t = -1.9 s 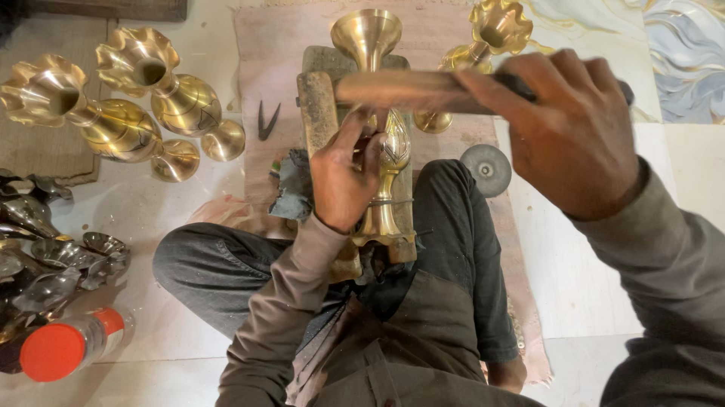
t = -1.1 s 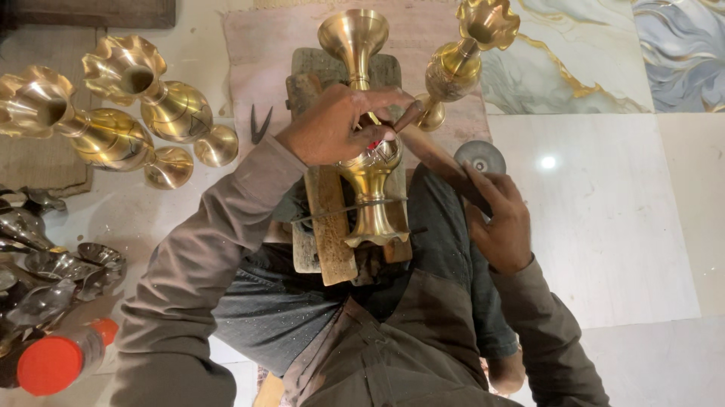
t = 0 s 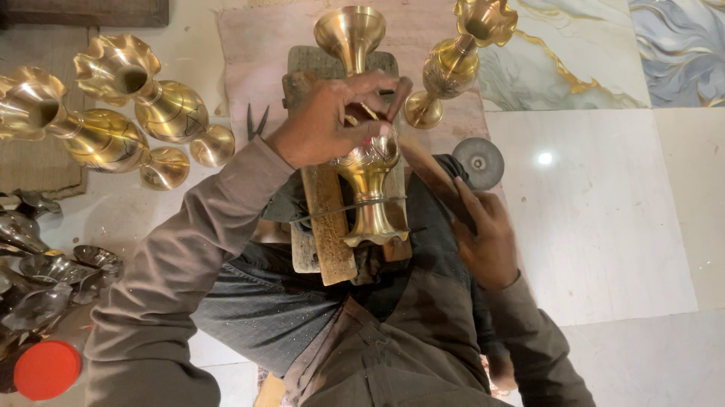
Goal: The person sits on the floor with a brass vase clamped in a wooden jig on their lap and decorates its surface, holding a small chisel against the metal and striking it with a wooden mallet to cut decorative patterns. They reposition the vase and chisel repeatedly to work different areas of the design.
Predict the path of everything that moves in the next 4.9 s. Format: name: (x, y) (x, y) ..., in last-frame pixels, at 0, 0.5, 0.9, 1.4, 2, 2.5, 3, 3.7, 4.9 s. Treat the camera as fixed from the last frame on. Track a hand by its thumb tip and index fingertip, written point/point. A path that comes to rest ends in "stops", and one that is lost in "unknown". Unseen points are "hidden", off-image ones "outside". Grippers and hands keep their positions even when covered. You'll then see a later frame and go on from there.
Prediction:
wooden stick mallet: (444, 187) (451, 182) (510, 173) (515, 172) (482, 199) (493, 223) (483, 191) (469, 152) (493, 168)
small metal chisel: (392, 111) (401, 132) (405, 144) (409, 143) (412, 157) (409, 172) (401, 154) (380, 141) (384, 156)
left hand: (387, 128)/(402, 84) (394, 150)/(417, 110) (389, 148)/(428, 123) (388, 144)/(427, 122) (394, 165)/(432, 146) (394, 173)/(426, 165) (379, 158)/(417, 145) (378, 147)/(389, 119) (368, 160)/(392, 137)
right hand: (456, 223)/(459, 181) (463, 217)/(469, 178) (484, 210)/(519, 175) (484, 208)/(523, 173) (472, 225)/(496, 193) (471, 224)/(504, 213) (482, 210)/(491, 183) (495, 185)/(483, 144) (483, 191)/(512, 151)

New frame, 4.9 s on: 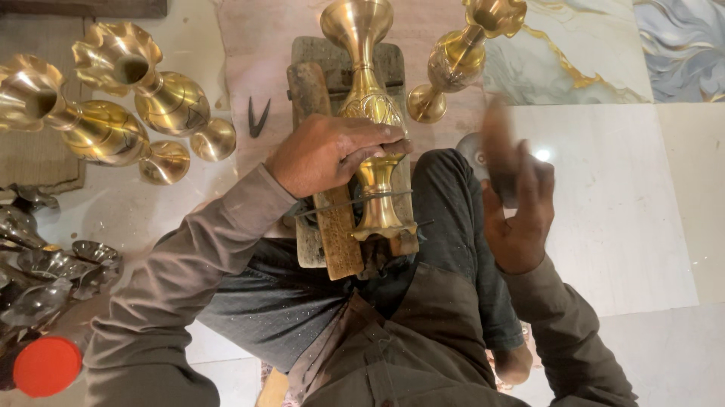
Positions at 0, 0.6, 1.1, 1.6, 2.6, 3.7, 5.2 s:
wooden stick mallet: (503, 161) (508, 169) (467, 175) (471, 176) (508, 236) (422, 236) (423, 207)
small metal chisel: (392, 149) (389, 153) (378, 152) (377, 154) (384, 172) (341, 173) (318, 167)
left hand: (375, 153)/(400, 129) (366, 156)/(393, 137) (368, 158)/(395, 148) (357, 163)/(390, 149) (347, 175)/(392, 163) (347, 180)/(329, 166) (322, 165)/(310, 159)
right hand: (492, 184)/(523, 143) (490, 186)/(527, 153) (488, 187)/(482, 166) (494, 191)/(487, 166) (495, 213)/(534, 205) (403, 236)/(411, 220) (409, 232)/(422, 200)

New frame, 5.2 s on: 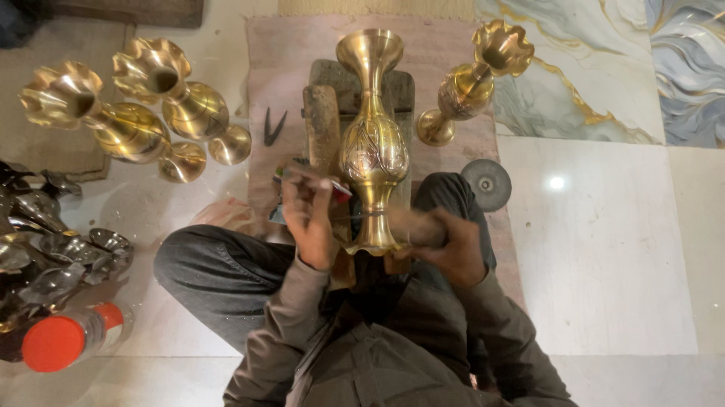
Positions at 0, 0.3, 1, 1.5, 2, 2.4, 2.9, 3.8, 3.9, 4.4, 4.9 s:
wooden stick mallet: (421, 228) (471, 171) (453, 145) (457, 120) (440, 114) (425, 108) (445, 123) (449, 149) (424, 151) (422, 158) (460, 160)
small metal chisel: (323, 182) (345, 164) (381, 140) (379, 139) (370, 139) (365, 141) (362, 150) (360, 162) hidden hidden hidden
left hand: (327, 181)/(316, 174) (358, 163)/(348, 141) (378, 156)/(378, 114) (375, 153)/(378, 117) (375, 152)/(365, 115) (370, 154)/(358, 118) (368, 157)/(354, 130) (366, 167)/(354, 153) (364, 166)/(354, 153) (364, 168)/(356, 157) (368, 173)/(361, 164)
right hand: (405, 252)/(421, 222) (457, 209)/(469, 179) (470, 172)/(464, 139) (487, 146)/(469, 105) (484, 126)/(444, 99) (486, 118)/(440, 91) (485, 128)/(432, 108) (463, 151)/(421, 129) (471, 153)/(415, 136) (475, 157)/(425, 140) (469, 163)/(439, 149)

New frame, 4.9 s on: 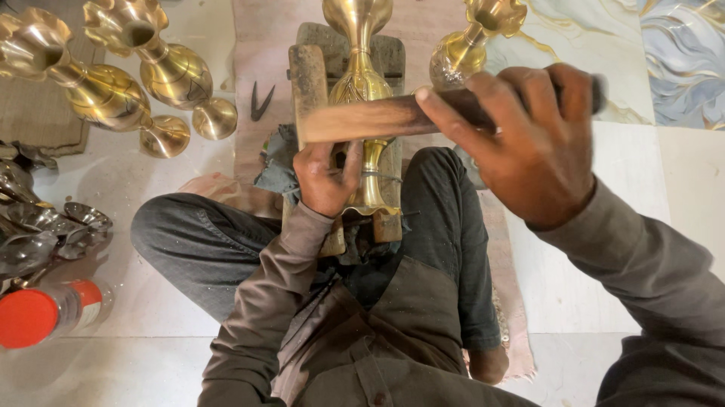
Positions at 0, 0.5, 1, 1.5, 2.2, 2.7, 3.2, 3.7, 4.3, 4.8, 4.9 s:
wooden stick mallet: (451, 111) (467, 113) (442, 132) (466, 125) (480, 106) (487, 102) (504, 124) (468, 153) (502, 197) (460, 184) (439, 183)
small metal chisel: hidden hidden hidden (348, 100) (370, 100) (376, 116) (382, 116) (391, 125) (398, 140) stops
left hand: (356, 139)/(349, 128) (357, 141)/(349, 126) (364, 144)/(362, 129) (351, 118)/(346, 109) (367, 119)/(372, 73) (377, 124)/(394, 91) (375, 125)/(392, 93) (382, 133)/(409, 111) (369, 138)/(413, 131) (375, 135)/(418, 131) (376, 136)/(417, 132)
right hand: (459, 115)/(428, 98) (467, 112)/(439, 98) (457, 126)/(423, 112) (487, 153)/(480, 109) (495, 145)/(502, 85) (504, 141)/(513, 87) (505, 156)/(524, 110) (487, 188)/(490, 149) (477, 201)/(516, 189) (456, 209)/(479, 175) (447, 214)/(452, 175)

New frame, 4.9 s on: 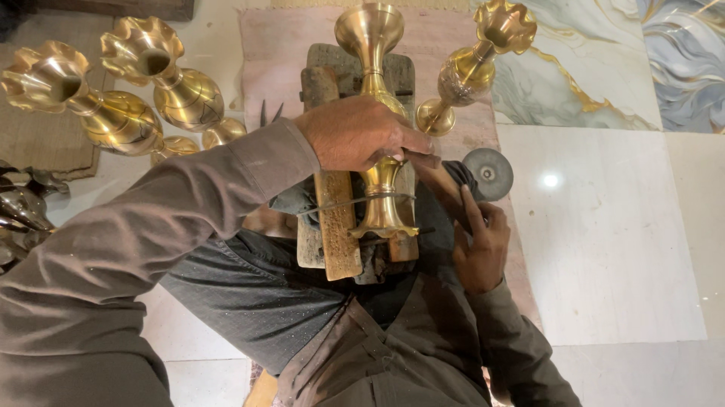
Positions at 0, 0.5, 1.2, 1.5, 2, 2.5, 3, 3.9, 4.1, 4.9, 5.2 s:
wooden stick mallet: (451, 198) (501, 202) (484, 125) (486, 109) (483, 115) (483, 124) (494, 83) (506, 117) (482, 139) (518, 128) (490, 148)
small metal chisel: (413, 157) (415, 161) (394, 128) (374, 132) (376, 127) (378, 122) (384, 120) (384, 125) (385, 129) (391, 135) (396, 141)
left hand: (390, 155)/(431, 150) (384, 155)/(430, 152) (384, 142)/(394, 115) (378, 142)/(380, 123) (365, 150)/(354, 138) (380, 135)/(371, 95) (382, 135)/(384, 93) (382, 135)/(382, 100) (386, 143)/(389, 104) (387, 144)/(394, 112) (394, 149)/(404, 122)
right hand: (460, 228)/(465, 189) (491, 213)/(514, 192) (514, 151)/(497, 111) (514, 110)/(473, 84) (484, 120)/(444, 105) (502, 130)/(478, 102) (528, 119)/(516, 72) (538, 138)/(515, 104) (499, 170)/(497, 128) (525, 161)/(540, 101) (513, 169)/(506, 132)

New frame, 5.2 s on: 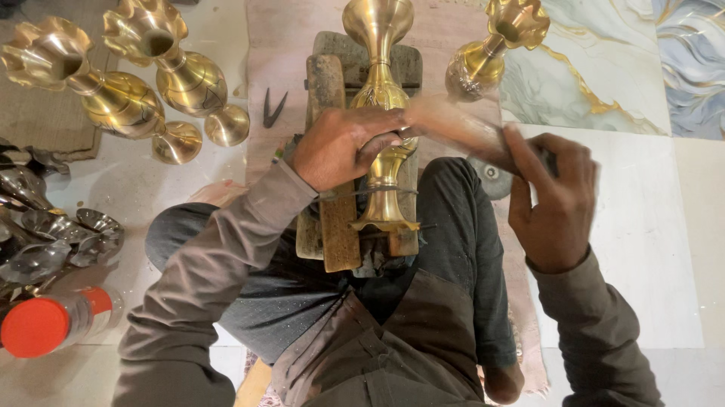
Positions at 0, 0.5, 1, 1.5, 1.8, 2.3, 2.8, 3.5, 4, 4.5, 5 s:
wooden stick mallet: (496, 145) (495, 167) (499, 183) (498, 198) (493, 195) (493, 184) (509, 220) (503, 211) (488, 163) (485, 155) (514, 175)
small metal chisel: (401, 135) (404, 146) (412, 151) (413, 161) (413, 155) (414, 150) (417, 167) (418, 164) (398, 141) (390, 142) (400, 149)
left hand: (398, 142)/(409, 115) (395, 145)/(427, 132) (389, 153)/(436, 137) (385, 155)/(432, 158) (388, 151)/(434, 149) (395, 152)/(438, 142) (392, 151)/(430, 156) (392, 146)/(431, 154) (376, 143)/(413, 128) (375, 150)/(398, 130) (364, 153)/(401, 136)
right hand: (518, 168)/(513, 129) (511, 195)/(513, 159) (499, 206)/(517, 175) (495, 211)/(516, 188) (485, 215)/(512, 185) (485, 209)/(512, 173) (486, 214)/(502, 206) (488, 211)/(489, 206) (511, 186)/(504, 156) (512, 179)/(504, 143) (509, 187)/(538, 156)

